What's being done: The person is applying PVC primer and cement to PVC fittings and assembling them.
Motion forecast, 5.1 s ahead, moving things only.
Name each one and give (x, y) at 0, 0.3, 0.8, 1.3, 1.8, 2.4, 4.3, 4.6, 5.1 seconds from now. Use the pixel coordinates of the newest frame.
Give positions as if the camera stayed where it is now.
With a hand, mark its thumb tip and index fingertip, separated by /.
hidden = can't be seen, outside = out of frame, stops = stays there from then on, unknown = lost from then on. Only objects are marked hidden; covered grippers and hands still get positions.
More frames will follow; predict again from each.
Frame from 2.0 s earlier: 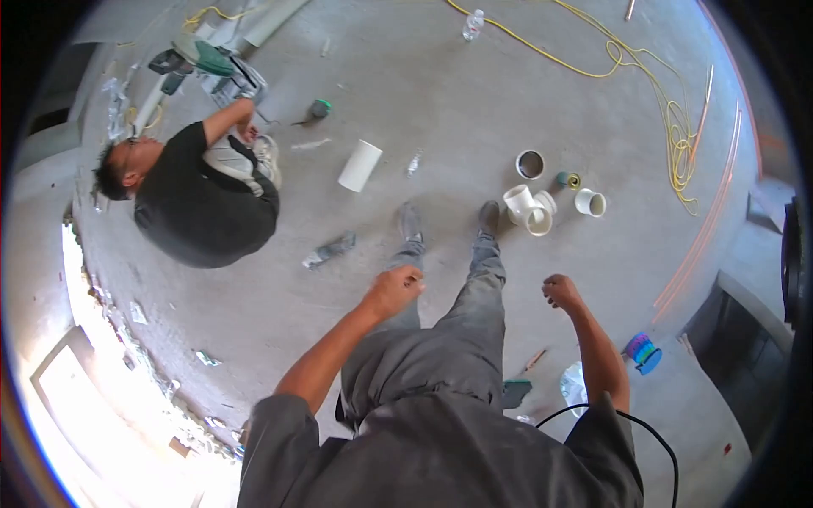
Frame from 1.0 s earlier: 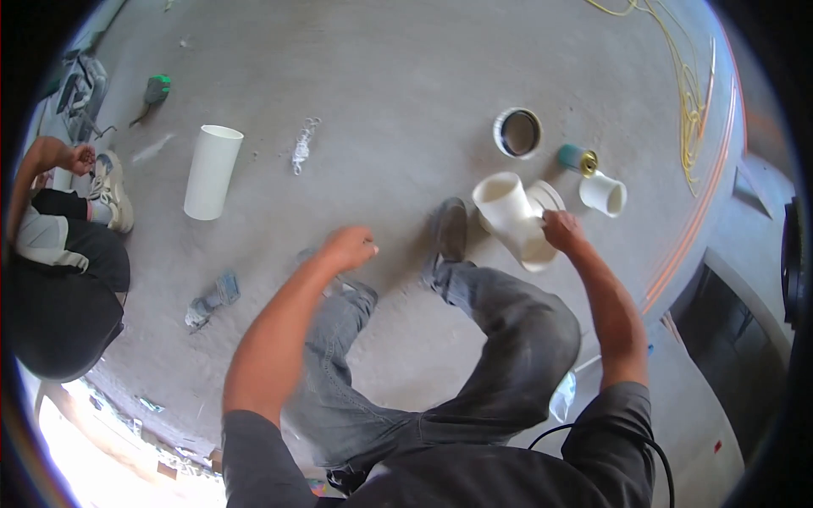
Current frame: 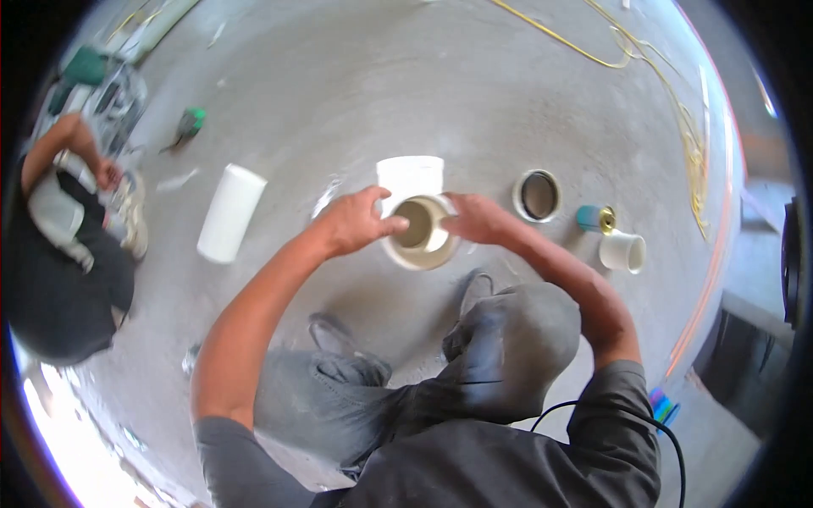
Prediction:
white PVC cross fitting: (417, 213) (409, 217) (395, 227) (412, 226) (416, 221) (362, 244) (313, 224) (321, 217) (305, 193)
blue and gold cement can: (596, 218) (596, 218) (596, 218) (590, 218) (594, 221) (503, 206) hidden (448, 203) (448, 203)
left hand: (401, 225)/(383, 199) (388, 228)/(385, 200) (380, 223)/(381, 202) (393, 224)/(380, 207) (390, 224)/(381, 204) (318, 255)/(329, 232) (299, 288)/(295, 263) (309, 266)/(323, 254) (255, 267)/(258, 250)
right hand: (443, 222)/(438, 203) (486, 208)/(483, 197) (600, 199)/(612, 207) (592, 214)/(602, 219) (596, 217)/(607, 221) (513, 211)/(515, 181) (402, 227)/(390, 203) (373, 229)/(371, 208) (364, 190)/(363, 168)

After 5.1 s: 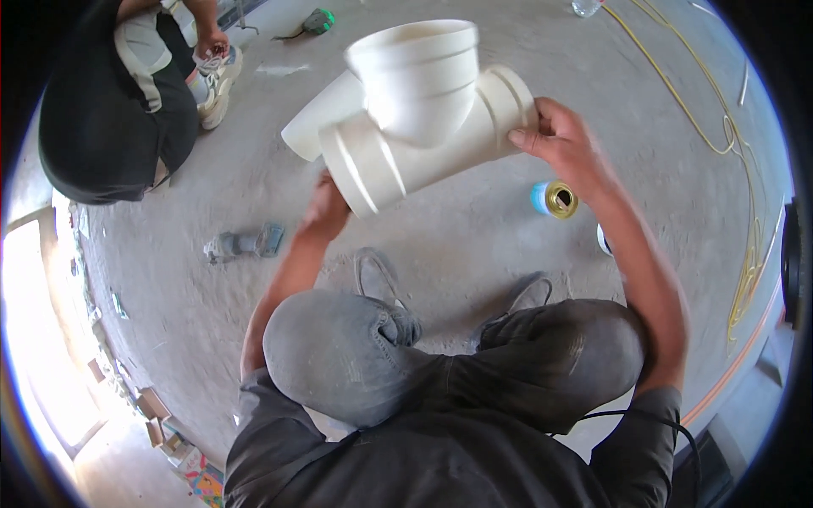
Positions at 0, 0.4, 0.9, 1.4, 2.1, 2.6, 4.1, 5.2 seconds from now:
white PVC cross fitting: (426, 124) (432, 163) (438, 180) (416, 190) (428, 199) (434, 199) (452, 189) (475, 152)
wooden-handled brush: hidden hidden hidden hidden hidden (567, 201) (575, 202) (553, 193)
left hand: (350, 166)/(359, 153) (383, 179)/(388, 175) (407, 190)/(410, 166) (427, 238)/(432, 197) (403, 222)/(394, 210) (407, 220)/(400, 206) (427, 205)/(418, 193) (463, 186)/(447, 174)
right hand: (510, 135)/(511, 119) (499, 215)/(495, 201) (497, 189)/(493, 189) (469, 198)/(438, 175) (550, 181)/(554, 163) (564, 207)/(565, 199) (580, 205)/(584, 200) (580, 194)/(577, 191)

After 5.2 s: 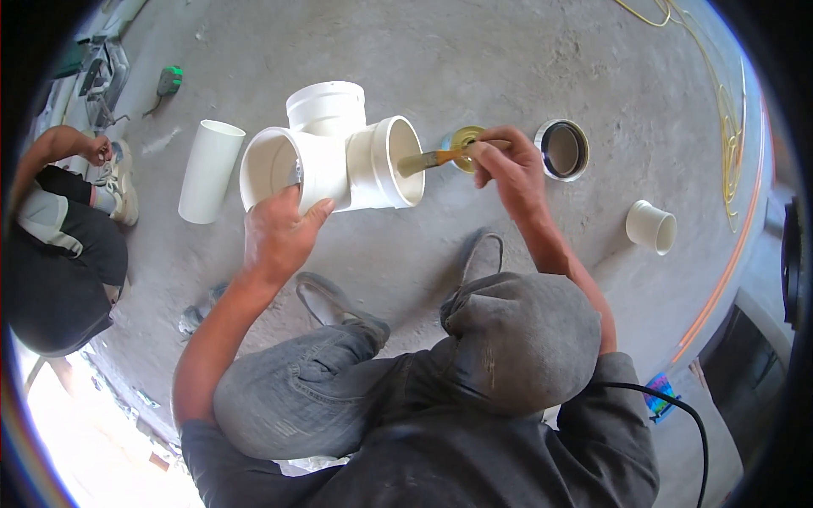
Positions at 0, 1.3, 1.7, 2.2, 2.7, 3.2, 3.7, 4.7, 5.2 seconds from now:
white PVC cross fitting: (330, 156) (317, 182) (315, 183) (331, 206) (319, 210) (329, 218) (292, 212) (312, 208) (322, 207)
wooden-handled brush: (447, 155) (397, 144) (419, 194) (373, 164) (414, 192) (360, 175) (403, 156) (364, 135) (432, 182)
left hand: (330, 203)/(312, 194) (298, 220)/(291, 203) (293, 223)/(285, 208) (298, 226)/(293, 212) (293, 229)/(287, 217) (296, 230)/(293, 216) (262, 237)/(258, 221) unknown
right hand: (482, 143)/(478, 138) (419, 141)/(417, 135) (438, 180)/(430, 180) (405, 166)/(389, 157) (436, 179)/(428, 179) (418, 141)/(402, 147) (441, 133)/(433, 135) (402, 115)/(394, 120) (454, 158)/(454, 162)

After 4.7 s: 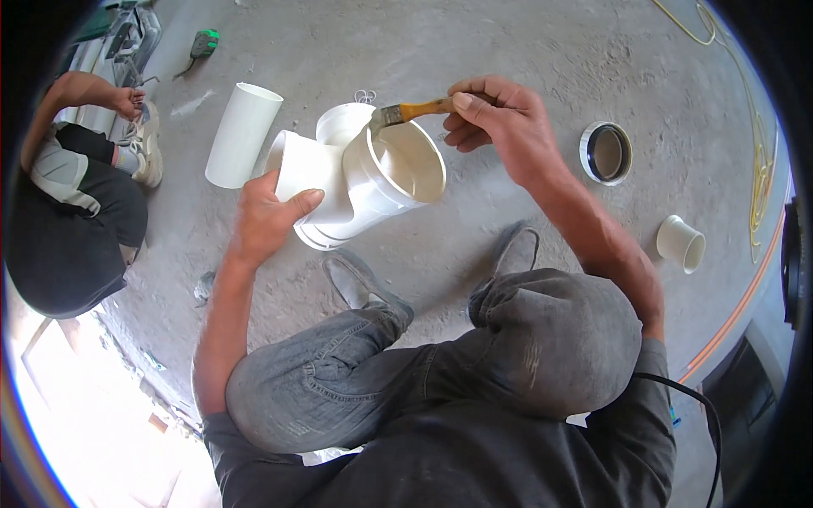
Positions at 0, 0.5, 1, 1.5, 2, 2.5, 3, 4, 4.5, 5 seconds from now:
white PVC cross fitting: (349, 182) (360, 182) (387, 200) (395, 210) stops
short white PVC pipe: (243, 136) (243, 136) (243, 136) (243, 136) (243, 136) (243, 136) (373, 88) (426, 53) (431, 70) (425, 64)
wooden-handled brush: (417, 110) (481, 168) (563, 143) (562, 138) (548, 145) (538, 138) (560, 140) (564, 82) (563, 63) (586, 104)
right hand: (459, 94)/(449, 99) (506, 145)/(505, 150) (589, 145)/(588, 142) (586, 141)/(585, 137) (551, 150)/(549, 141) (535, 136)/(538, 130) (593, 127)/(587, 133) (611, 82)/(600, 81) (596, 61)/(581, 66) (635, 103)/(623, 97)

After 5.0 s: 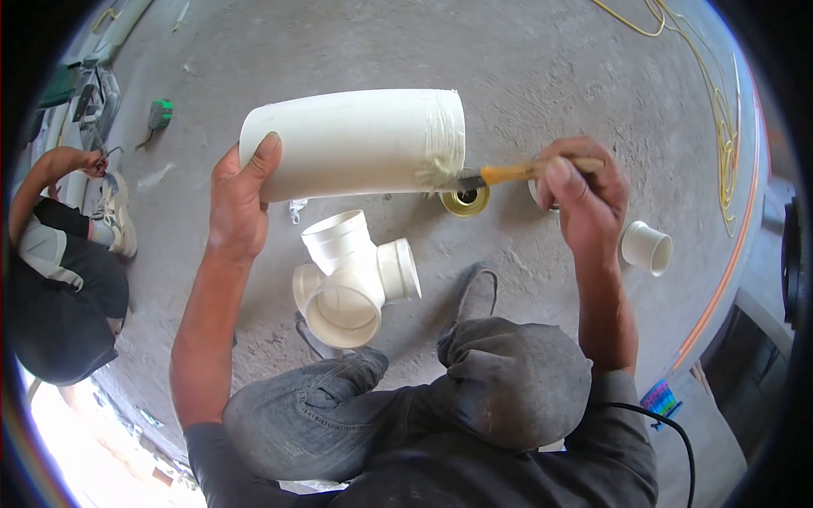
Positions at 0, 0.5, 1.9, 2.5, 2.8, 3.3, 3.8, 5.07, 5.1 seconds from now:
short white PVC pipe: (353, 142) (356, 161) (350, 146) (334, 150) (339, 144) (323, 143) (317, 134) (367, 247) (383, 214)
wooden-handled brush: (506, 174) (495, 93) (501, 109) (465, 88) (482, 81) (449, 96) (495, 145) hidden hidden
left hand: (271, 135)/(288, 125) (257, 152)/(278, 137) (241, 153)/(272, 144) (242, 153)/(271, 146) (224, 158)/(263, 145) (228, 157)/(260, 147) (210, 162)/(243, 146) (286, 276)/(267, 221) (269, 267)/(241, 211)
right hand: (559, 162)/(547, 156) (545, 76)/(533, 79) (540, 103)/(524, 106) (534, 75)/(516, 70) (520, 63)/(509, 70) (527, 91)/(508, 81) (532, 125)/(522, 128) (370, 268)/(355, 212) (384, 262)/(365, 205)

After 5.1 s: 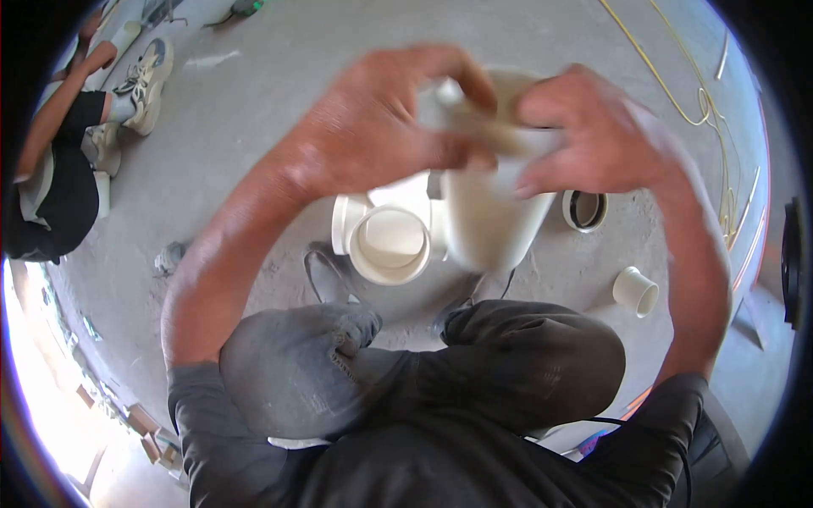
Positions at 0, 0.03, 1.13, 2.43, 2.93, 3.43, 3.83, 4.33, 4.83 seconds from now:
white PVC cross fitting: (391, 226) (391, 226) (387, 189) (384, 193) (375, 190) (343, 169) (351, 164) (376, 171) (385, 172)
short white PVC pipe: (495, 171) (513, 153) (556, 173) (403, 273) (381, 264) (369, 258) (368, 253) (382, 257) (375, 267)
left hand: (471, 146)/(460, 99) (468, 129)/(449, 78) (330, 227)/(336, 217) (333, 243)/(336, 232) (326, 247)/(326, 226) (395, 293)/(385, 207) (346, 260)/(377, 230) (348, 256)/(375, 227) (336, 254)/(360, 224)
right hand: (529, 175)/(526, 132) (541, 175)/(538, 131) (651, 223)/(652, 161) (439, 363)/(424, 354) (391, 366)/(385, 350) (405, 277)/(422, 221) (411, 283)/(411, 225) (402, 269)/(414, 223) (386, 269)/(395, 222)

